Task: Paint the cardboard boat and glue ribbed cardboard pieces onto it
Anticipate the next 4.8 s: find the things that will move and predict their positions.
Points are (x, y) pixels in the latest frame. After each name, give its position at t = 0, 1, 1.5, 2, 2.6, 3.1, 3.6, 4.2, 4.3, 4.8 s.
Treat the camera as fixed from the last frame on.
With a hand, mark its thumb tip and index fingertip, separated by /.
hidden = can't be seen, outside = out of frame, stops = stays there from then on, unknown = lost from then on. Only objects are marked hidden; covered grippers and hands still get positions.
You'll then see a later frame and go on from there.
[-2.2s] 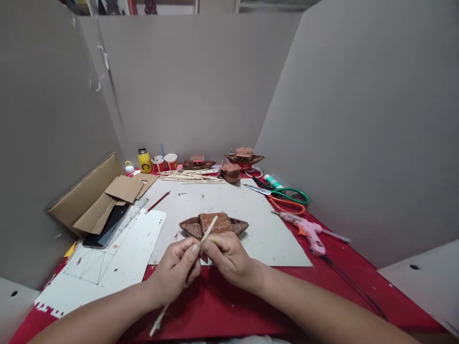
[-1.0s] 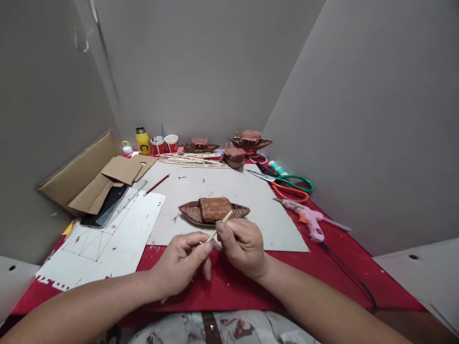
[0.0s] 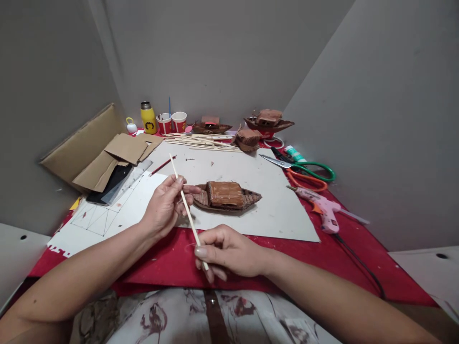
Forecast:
long thin wooden stick: (189, 212) (224, 199) (188, 216) (219, 232) (222, 237) (167, 214) (151, 215) (164, 219) (167, 218) (167, 198)
brown cardboard boat: (224, 197) (224, 197) (224, 197) (224, 197) (224, 197) (224, 197) (224, 197) (221, 194) (222, 192) (219, 170)
left hand: (187, 177)/(184, 183) (183, 194)/(184, 182) (200, 218)/(217, 208) (220, 230)/(213, 250) (226, 231)/(220, 254) (185, 168)/(179, 181) (169, 176)/(169, 179) (181, 181)/(185, 187) (183, 179)/(187, 187) (175, 163)/(182, 169)
right hand: (196, 252)/(202, 267) (247, 193)/(259, 222) (238, 198)/(226, 228) (246, 230)/(237, 244) (247, 227)/(247, 241) (201, 291)/(228, 278) (260, 289)/(256, 273) (239, 217)/(241, 168) (238, 213)/(239, 166) (233, 182)/(234, 144)

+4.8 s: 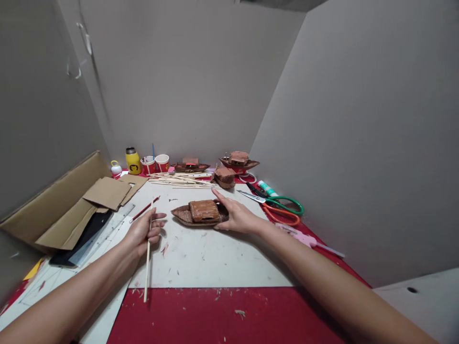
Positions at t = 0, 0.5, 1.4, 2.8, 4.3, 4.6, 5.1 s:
long thin wooden stick: (148, 250) (160, 283) (193, 301) (194, 299) (182, 298) (182, 305) (184, 300)
left hand: (158, 209)/(165, 215) (180, 231)/(186, 236) (224, 264)/(219, 273) (223, 268)/(216, 277) (213, 254)/(215, 258) (218, 259)/(219, 271) (217, 260)/(222, 268)
right hand: (217, 225)/(212, 188) (229, 220)/(224, 213) (225, 246)/(222, 267) (225, 251)/(233, 266) (217, 248)/(216, 257) (218, 246)/(224, 264) (224, 238)/(222, 260)

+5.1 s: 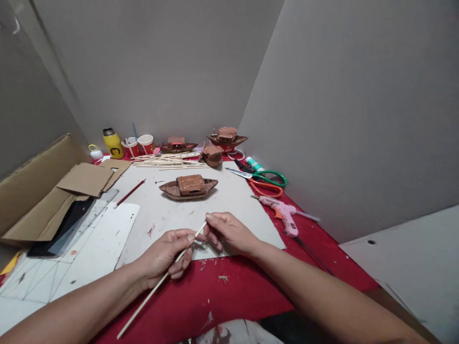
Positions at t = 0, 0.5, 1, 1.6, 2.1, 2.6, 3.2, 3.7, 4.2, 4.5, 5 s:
long thin wooden stick: (165, 277) (162, 273) (163, 269) (143, 264) (120, 305) (49, 333) (174, 323) outside (124, 293) (134, 271) (147, 280)
green and orange scissors: (259, 179) (259, 179) (253, 177) (249, 196) (219, 255) (236, 265) (331, 309) (254, 306) (197, 256) (194, 247) (202, 253)
left hand: (197, 237)/(203, 243) (194, 233)/(196, 241) (190, 231)/(193, 238) (175, 215)/(178, 219) (170, 248)/(161, 256) (96, 260)/(97, 292) outside/(240, 325) (128, 283)/(150, 304) (161, 243)/(174, 258) (165, 236)/(168, 257) (174, 248)/(184, 269)
right hand: (203, 215)/(204, 236) (245, 178)/(246, 180) (258, 181)/(258, 176) (244, 203)/(249, 189) (222, 255)/(226, 228) (233, 254)/(232, 234) (303, 298)/(287, 273) (250, 297)/(237, 278) (200, 268)/(197, 246) (194, 270)/(194, 249) (205, 270)/(198, 256)

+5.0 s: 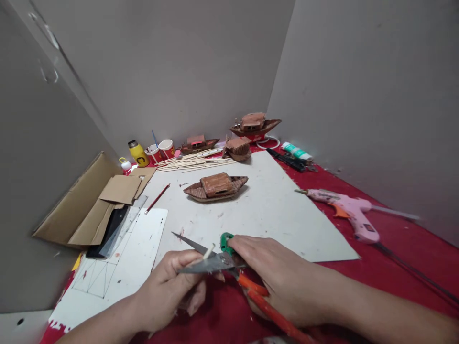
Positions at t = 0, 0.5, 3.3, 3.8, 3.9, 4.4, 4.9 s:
long thin wooden stick: (179, 293) (178, 298) hidden (209, 271) (209, 275) (193, 288) (164, 294)
green and orange scissors: (237, 268) (235, 266) hidden (257, 230) (258, 230) (263, 240) (240, 259)
short wooden stick piece: hidden hidden (132, 167) (184, 212) hidden hidden hidden
left hand: (204, 262)/(218, 283) (201, 258)/(215, 275) (136, 164)/(136, 165) (190, 220)/(192, 212) (198, 219)/(197, 214) (223, 253)/(227, 251) (194, 250)/(199, 255)
right hand: (243, 285)/(233, 267) (239, 277)/(242, 272) unknown

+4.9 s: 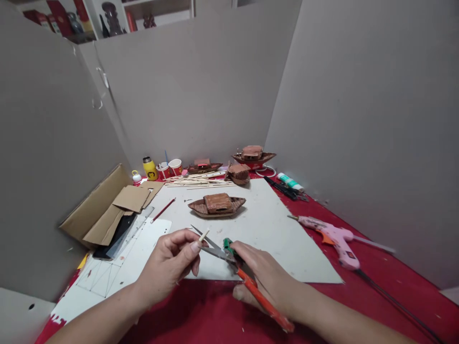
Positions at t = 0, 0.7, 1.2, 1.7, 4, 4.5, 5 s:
long thin wooden stick: (175, 274) (178, 281) (179, 278) (180, 288) (199, 302) (208, 293) (208, 293)
green and orange scissors: (237, 264) (235, 268) (227, 258) (225, 256) (237, 246) hidden hidden
left hand: (201, 242)/(203, 251) (209, 250)/(209, 253) (201, 241)/(195, 253) (199, 240)/(198, 247) (206, 275)/(210, 255) (141, 259)/(145, 265) (138, 254)/(143, 255)
right hand: (228, 285)/(234, 268) (228, 278)/(240, 272) (231, 262)/(235, 265) (227, 263)/(233, 266) (224, 258)/(230, 264) unknown

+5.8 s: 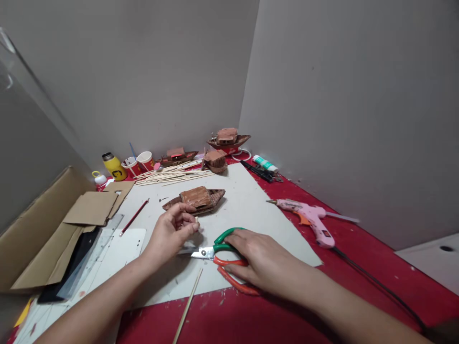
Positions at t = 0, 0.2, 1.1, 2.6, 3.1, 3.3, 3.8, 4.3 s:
short wooden stick piece: (196, 221) (212, 227) (204, 211) (202, 209) (202, 209) (206, 208) (209, 215) (206, 229)
left hand: (201, 225)/(196, 213) (212, 229)/(207, 213) (181, 201)/(178, 185) (180, 199)/(182, 191) (180, 199)/(182, 190) (177, 197)/(180, 189) (190, 211)/(190, 196) (209, 234)/(212, 222)
right hand: (227, 259)/(227, 252) (227, 236)/(223, 233) (208, 211)/(205, 211) (206, 211)/(201, 211) (207, 213)/(202, 213) (210, 210)/(206, 210) (211, 218)/(210, 218) (209, 226)/(206, 232)

